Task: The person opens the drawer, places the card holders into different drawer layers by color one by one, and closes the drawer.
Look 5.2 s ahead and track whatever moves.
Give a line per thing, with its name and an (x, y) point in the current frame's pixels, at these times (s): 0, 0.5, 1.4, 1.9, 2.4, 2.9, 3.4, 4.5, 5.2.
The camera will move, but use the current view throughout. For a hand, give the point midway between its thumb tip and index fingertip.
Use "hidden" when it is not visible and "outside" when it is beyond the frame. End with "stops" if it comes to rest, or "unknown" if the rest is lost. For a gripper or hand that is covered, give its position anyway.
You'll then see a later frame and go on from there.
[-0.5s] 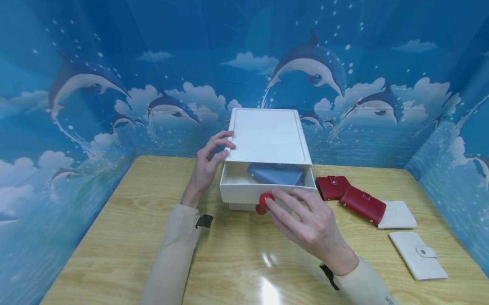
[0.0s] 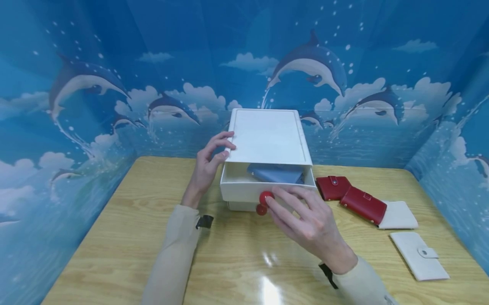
white drawer with red knob: (267, 187) (267, 186) (267, 183) (268, 181) (267, 179) (267, 178) (268, 176) stops
right hand: (268, 204) (268, 202) (267, 199) (267, 197) (267, 195) (267, 193) (267, 191) (267, 186) (267, 185)

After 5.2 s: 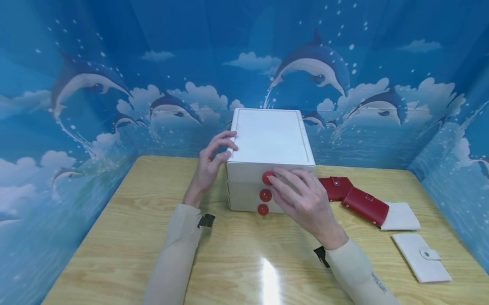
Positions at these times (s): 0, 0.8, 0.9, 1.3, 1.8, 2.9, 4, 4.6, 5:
right hand: (269, 185) (269, 208) (268, 210) (265, 210) (261, 205) (264, 205) (262, 209) (261, 211) (262, 213)

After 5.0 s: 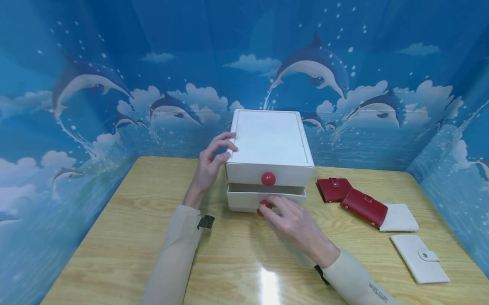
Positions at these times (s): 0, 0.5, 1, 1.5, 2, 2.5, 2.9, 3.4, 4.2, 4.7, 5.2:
right hand: (261, 214) (261, 217) (261, 219) (261, 221) (261, 224) (261, 225) (262, 228) (263, 231) (273, 232) (280, 228) (290, 224)

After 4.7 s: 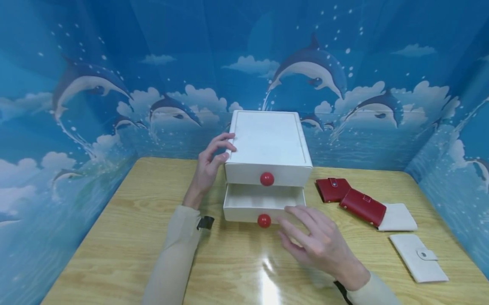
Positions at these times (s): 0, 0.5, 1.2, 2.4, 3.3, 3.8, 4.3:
right hand: (278, 227) (289, 223) (309, 215) (336, 205) (347, 205) (351, 205) (354, 206)

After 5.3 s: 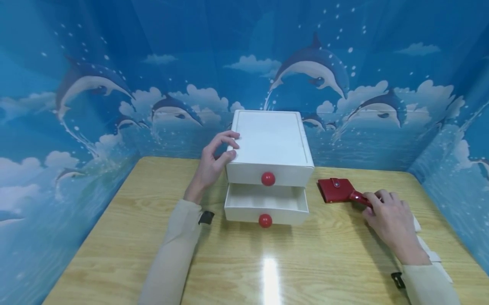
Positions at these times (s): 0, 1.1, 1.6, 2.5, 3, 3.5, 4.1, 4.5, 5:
long red card holder: (367, 202) (368, 203) (361, 201) (351, 202) (341, 201) (330, 203) (320, 201) (311, 201) (300, 201)
right hand: (366, 204) (368, 204) (366, 205) (357, 207) (349, 208) (339, 212) (325, 212) (317, 212) (304, 214)

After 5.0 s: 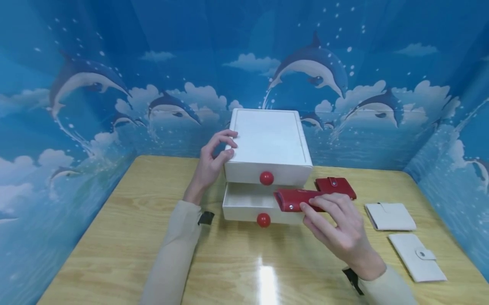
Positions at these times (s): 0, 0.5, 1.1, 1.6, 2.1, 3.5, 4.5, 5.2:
long red card holder: (300, 201) (287, 200) (280, 196) stops
right hand: (303, 214) (288, 211) (279, 204) (276, 202) (291, 193) (300, 206) (329, 190) (325, 187)

